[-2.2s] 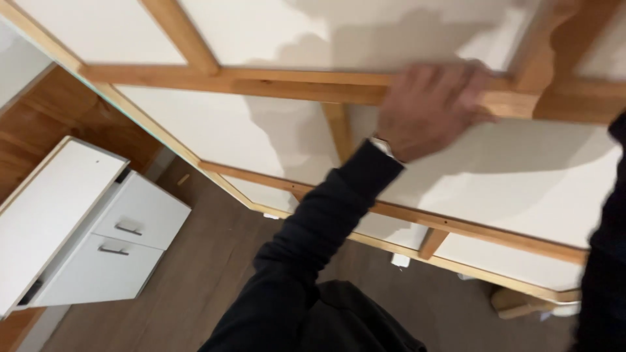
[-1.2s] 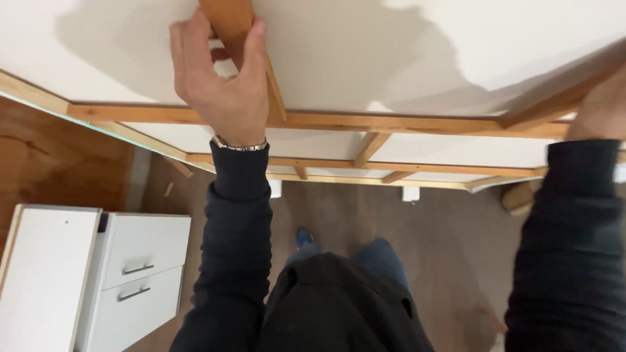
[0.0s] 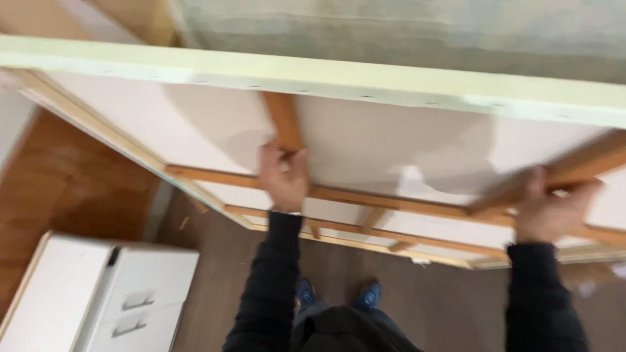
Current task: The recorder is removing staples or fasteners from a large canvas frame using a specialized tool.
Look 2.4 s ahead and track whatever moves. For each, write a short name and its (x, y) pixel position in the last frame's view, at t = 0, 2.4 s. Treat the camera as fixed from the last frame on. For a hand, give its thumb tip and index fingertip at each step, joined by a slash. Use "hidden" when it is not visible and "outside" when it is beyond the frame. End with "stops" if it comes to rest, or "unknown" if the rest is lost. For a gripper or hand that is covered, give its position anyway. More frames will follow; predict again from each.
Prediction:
large stretched canvas with wooden crossbars: (374, 213) (360, 238)
left hand: (306, 149)/(286, 136) (284, 330)/(279, 332)
right hand: (538, 179)/(576, 177) outside

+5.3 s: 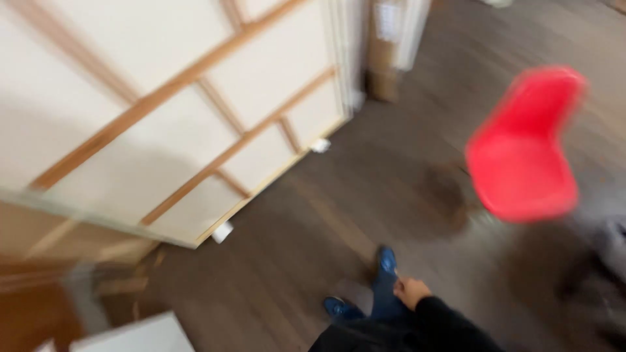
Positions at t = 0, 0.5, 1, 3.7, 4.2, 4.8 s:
right hand: (395, 290)/(398, 287) (449, 310)/(452, 309) (563, 265)/(535, 262) outside outside outside

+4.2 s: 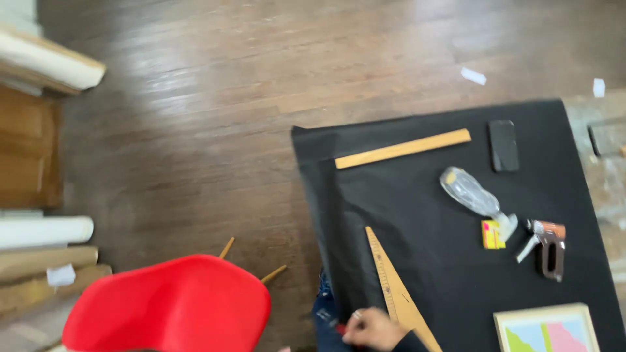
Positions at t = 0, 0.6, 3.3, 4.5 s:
red-handled pliers: (335, 326) outside hidden hidden
right hand: (350, 338)/(351, 338) outside unknown

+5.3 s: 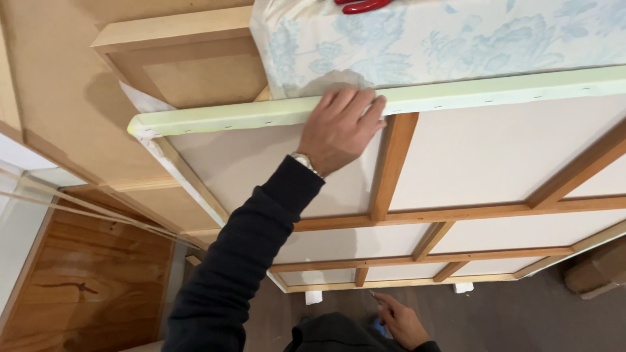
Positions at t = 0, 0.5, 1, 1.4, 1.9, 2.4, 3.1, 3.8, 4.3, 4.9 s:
thin metal staple-prying tool: (379, 302) (375, 300) (365, 298) (381, 305) (409, 265) (404, 252) (422, 146) (421, 138) stops
left hand: (383, 121)/(380, 98) (427, 110)/(413, 95) (424, 106)/(409, 90) (417, 100)/(403, 88) (412, 99)/(403, 85) (378, 102)/(379, 89) (370, 110)/(375, 90) (416, 120)/(418, 94) stops
right hand: (380, 308)/(376, 295) (372, 305)/(371, 289) (365, 306)/(359, 290) (384, 313)/(378, 298) (410, 272)/(404, 256) (407, 259)/(400, 241) (420, 152)/(424, 133) (419, 146)/(421, 130) stops

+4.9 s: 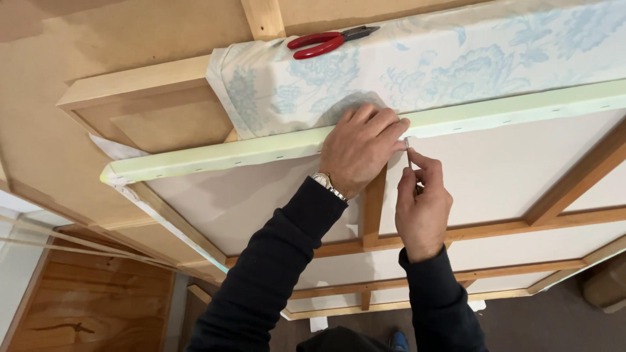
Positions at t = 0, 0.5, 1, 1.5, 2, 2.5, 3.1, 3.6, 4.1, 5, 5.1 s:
thin metal staple-prying tool: (410, 161) (406, 160) (406, 159) (406, 156) (404, 150) (405, 148) (454, 151) (441, 151) (440, 150) (439, 146) (439, 145)
left hand: (402, 147)/(404, 124) (400, 149)/(402, 124) (398, 149)/(402, 124) (391, 145)/(400, 127) (391, 145)/(399, 127) (395, 143)/(401, 127) (398, 148)/(397, 126) (436, 140)/(435, 117) (437, 139)/(437, 117) (432, 123)/(430, 107) (431, 122)/(430, 107)
right hand: (408, 170)/(412, 154) (402, 169)/(406, 155) (403, 168)/(407, 154) (406, 161)/(401, 160) (410, 148)/(393, 172) (412, 145)/(400, 172) (456, 158)/(437, 158) (441, 155)/(424, 161) (440, 153)/(425, 167) (441, 151)/(425, 174) (441, 150)/(426, 172)

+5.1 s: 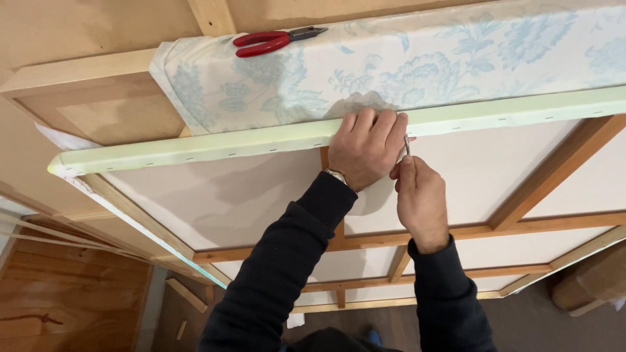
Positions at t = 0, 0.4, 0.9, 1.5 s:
right hand: (408, 156)/(394, 178) (412, 155)/(404, 177) (412, 152)/(401, 174) (413, 134)/(398, 165)

